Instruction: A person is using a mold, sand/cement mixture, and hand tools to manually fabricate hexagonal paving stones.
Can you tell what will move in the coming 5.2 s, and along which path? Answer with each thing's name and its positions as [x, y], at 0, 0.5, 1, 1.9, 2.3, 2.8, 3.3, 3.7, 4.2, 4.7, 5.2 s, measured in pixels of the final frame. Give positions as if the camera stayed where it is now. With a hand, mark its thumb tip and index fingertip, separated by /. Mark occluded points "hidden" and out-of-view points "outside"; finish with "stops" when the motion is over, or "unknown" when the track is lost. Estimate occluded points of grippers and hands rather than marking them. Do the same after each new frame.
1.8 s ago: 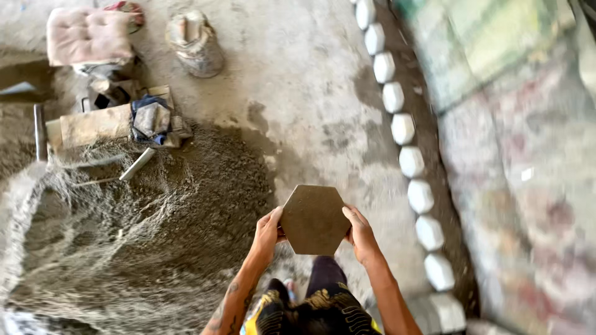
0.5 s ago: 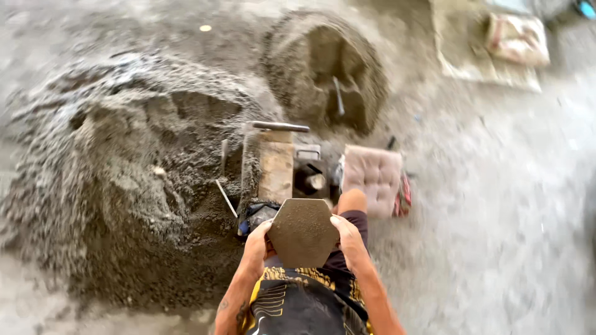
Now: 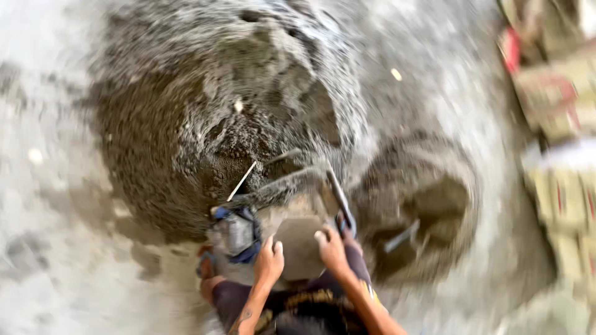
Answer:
flat hexagonal base plate: [300, 247] [291, 215] [292, 216] [296, 233] [294, 219] [287, 211] [284, 219] [290, 209] [292, 217] stops
square metal mold with hexagonal cavity: [306, 254] [306, 254] [306, 254] [306, 254] [306, 254] [306, 254] [306, 254] [306, 254] [306, 254] [301, 243] [302, 235]
left hand: [278, 242]/[272, 235] [295, 224]/[276, 216] [292, 225]/[279, 216] [309, 250]/[299, 242] [292, 226]/[282, 218] [293, 219]/[278, 215] [293, 227]/[278, 224] [297, 221]/[282, 215] [270, 245]/[274, 250] [262, 253]/[263, 257] [258, 248]/[257, 250]
right hand: [318, 233]/[321, 225] [300, 223]/[303, 204] [299, 219]/[301, 204] [334, 234]/[312, 236] [305, 236]/[300, 213] [300, 231]/[293, 208] [297, 236]/[289, 215] [301, 227]/[295, 205] [314, 232]/[315, 225] [329, 221]/[330, 222] [336, 214]/[335, 221]

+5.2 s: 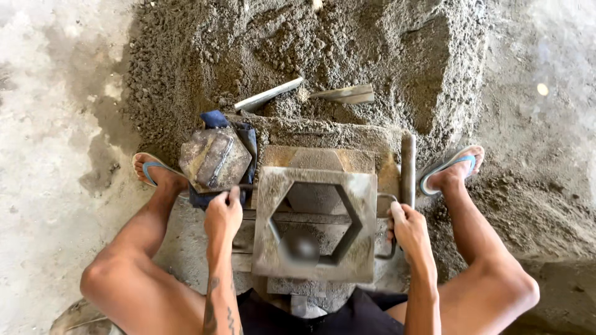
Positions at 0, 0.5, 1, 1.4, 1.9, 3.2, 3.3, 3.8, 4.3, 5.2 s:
square metal mold with hexagonal cavity: [315, 223] [317, 186] [319, 180] stops
pale flat scraper board: [268, 95] [268, 95] [277, 91] outside [298, 41] [296, 90] [310, 107] [310, 156] [272, 157] [267, 160]
gray metal scraper blade: [345, 94] [345, 94] [341, 96] outside [376, 56] [382, 94] [378, 102] [345, 125] [387, 112] [317, 106]
left hand: [236, 189]/[236, 198] [243, 149]/[243, 161] [272, 98]/[269, 95] outside/[276, 1] [294, 53]/[292, 55] [299, 135]/[286, 106] [312, 141]/[299, 116] [301, 175]/[299, 165] [274, 175]/[271, 172] [272, 178]/[269, 174]
right hand: [395, 203]/[387, 215] [391, 163]/[382, 168] [345, 106]/[346, 94] [417, 17]/[414, 2] [371, 70]/[366, 64] [360, 145]/[383, 116] [359, 153]/[384, 125] [360, 155]/[351, 147] [399, 112]/[390, 106] [336, 110]/[322, 113]

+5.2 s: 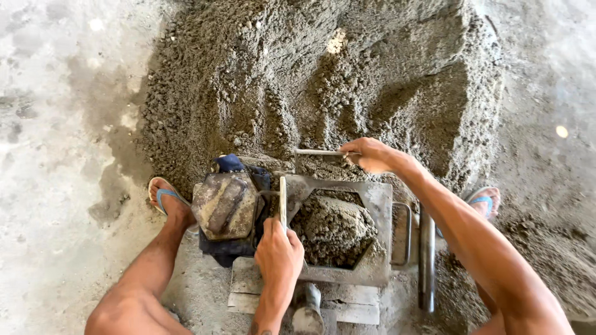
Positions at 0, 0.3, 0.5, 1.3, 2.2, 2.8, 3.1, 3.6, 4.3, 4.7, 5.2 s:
pale flat scraper board: [283, 210] [277, 192] [305, 172] [317, 185] [283, 196] [284, 200] [288, 182] [279, 199] [322, 164] [332, 164] [284, 129]
gray metal scraper blade: [335, 154] [336, 181] [366, 176] [346, 207] [405, 155] [371, 157] [367, 151] [336, 183] [391, 230] [350, 224] [390, 131]
left hand: [287, 230]/[284, 225] [286, 218]/[282, 213] [309, 202]/[301, 190] [331, 220]/[316, 207] [288, 207]/[282, 200] [289, 207]/[285, 202] [296, 206]/[288, 195] [289, 235]/[284, 221] [316, 193]/[323, 182] [329, 189]/[343, 187] [292, 125]/[298, 116]
right hand: [354, 159]/[339, 160] [356, 199]/[344, 191] [386, 214]/[379, 207] [359, 259]/[355, 242] [418, 154]/[407, 144] [373, 151]/[362, 147] [393, 171]/[390, 168] [367, 208]/[349, 198] [401, 249]/[397, 254] [387, 236]/[375, 231] [412, 139]/[403, 134]

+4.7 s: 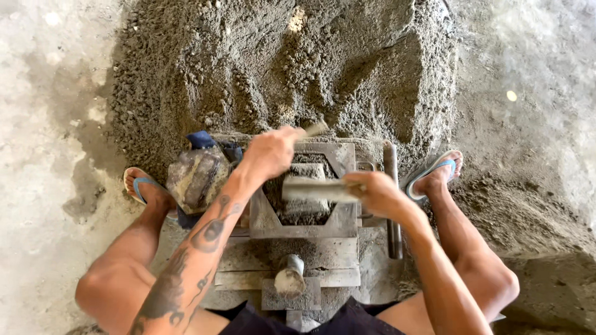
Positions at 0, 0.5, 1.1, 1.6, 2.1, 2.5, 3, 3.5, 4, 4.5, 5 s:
pale flat scraper board: [300, 135] [256, 110] [274, 108] [269, 111] stops
gray metal scraper blade: [322, 190] [355, 105] [318, 109] [328, 112] stops
hexagonal press lid with rusty handle: hidden hidden hidden hidden outside outside outside outside [103, 292] [308, 187] [304, 193]
left hand: [290, 145]/[305, 145] [259, 100]/[265, 93] [280, 85]/[278, 83] [316, 160]/[308, 126] [391, 218]/[404, 177] [293, 183]/[296, 151] outside outside [131, 299]/[108, 288] [310, 196]/[312, 174] [301, 206]/[306, 192]
right hand: [350, 189]/[341, 188] [373, 106]/[364, 103] [329, 88]/[319, 86] [384, 153]/[340, 147] [397, 182]/[397, 173] [403, 175]/[359, 158] [89, 321]/[87, 313] outside [104, 287]/[112, 276] [331, 163]/[332, 180] [328, 179]/[325, 193]

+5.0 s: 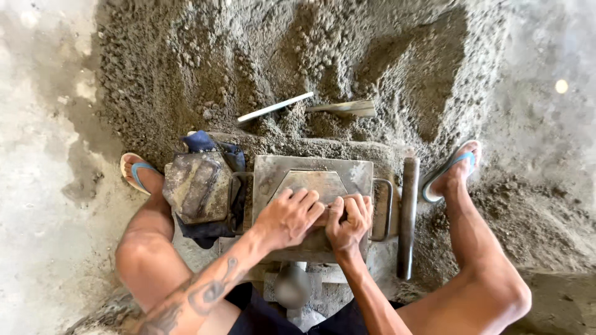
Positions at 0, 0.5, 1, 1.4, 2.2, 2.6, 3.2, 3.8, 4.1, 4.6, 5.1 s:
hexagonal press lid with rusty handle: [311, 212] [315, 216] [313, 215] [311, 229] [299, 229] [302, 228] [305, 235] [305, 236] [306, 234] [310, 246] [314, 237]
thick metal tamping rod: [407, 218] [408, 205] [373, 258] [420, 248] [312, 234] [337, 235] [313, 246] [334, 242] [306, 242] [345, 249] [372, 231]
left hand: [308, 225]/[313, 209] [320, 223]/[317, 202] [320, 218]/[316, 196] [294, 245]/[294, 177] [286, 246]/[291, 179] [288, 241]/[292, 179] [288, 244]/[293, 179] [289, 240]/[294, 178] [290, 238]/[293, 178] [304, 242]/[299, 177] [329, 229]/[316, 180]
right hand: [339, 199]/[334, 212] [392, 239]/[417, 236] [363, 291]/[367, 303] outside [313, 236]/[308, 265] [336, 238]/[328, 270] [315, 246]/[309, 276] [333, 241]/[326, 271] [309, 243]/[304, 272] [349, 247]/[337, 273] [375, 234]/[360, 252]

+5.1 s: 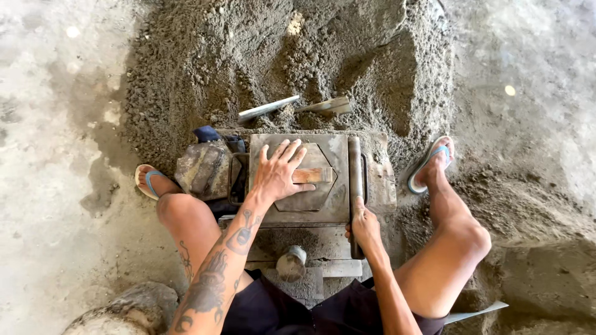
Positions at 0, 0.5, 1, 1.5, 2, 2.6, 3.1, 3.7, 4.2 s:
hexagonal press lid with rusty handle: [301, 176] [306, 175] [244, 171] outside outside outside stops
wide thin metal scraper sheet: [476, 312] [476, 312] [476, 312] [476, 312] [476, 312] [476, 312] [476, 312] [470, 322] [533, 268]
left hand: [317, 191]/[304, 153] [299, 186]/[293, 168] [236, 189]/[228, 167] outside outside [211, 243]/[206, 199] outside [473, 315]/[450, 297] [451, 235]/[459, 183]
right hand: [359, 198]/[349, 220] [327, 190]/[323, 165] [269, 184]/[258, 155] [113, 325]/[86, 325] outside [245, 199]/[223, 192] outside/[505, 311] [454, 330]/[451, 330] [502, 297]/[522, 270]

